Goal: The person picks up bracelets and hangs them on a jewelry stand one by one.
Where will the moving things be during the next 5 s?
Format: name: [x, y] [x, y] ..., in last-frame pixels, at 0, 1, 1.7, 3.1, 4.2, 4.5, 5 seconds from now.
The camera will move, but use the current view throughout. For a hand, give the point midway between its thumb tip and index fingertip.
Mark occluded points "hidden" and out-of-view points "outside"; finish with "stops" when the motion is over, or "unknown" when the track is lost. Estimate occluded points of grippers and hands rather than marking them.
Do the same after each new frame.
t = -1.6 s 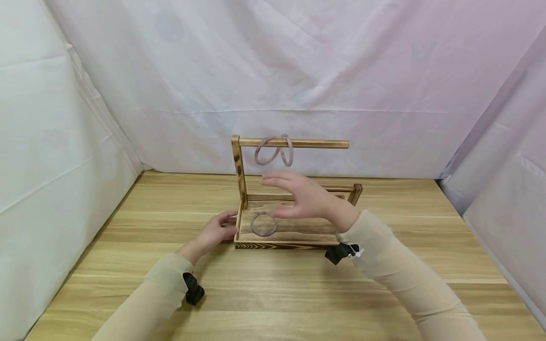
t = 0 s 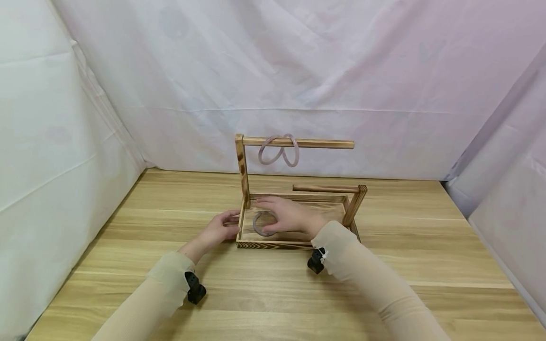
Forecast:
translucent pale purple bangle: [265, 224] [265, 224] [263, 224] [264, 224] [269, 223] [272, 221] [277, 218]

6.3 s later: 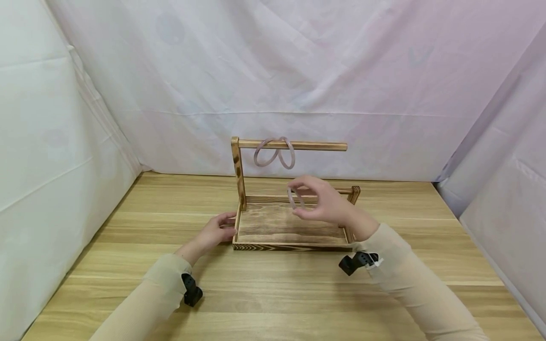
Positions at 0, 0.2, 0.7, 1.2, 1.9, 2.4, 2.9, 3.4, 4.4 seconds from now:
translucent pale purple bangle: [296, 199] [302, 194] [320, 183] [338, 176] [354, 167] [357, 158] [355, 153] [351, 150] [341, 144]
right hand: [291, 200] [298, 195] [319, 181] [337, 170] [354, 161] [358, 151] [355, 142] [349, 140] [339, 135]

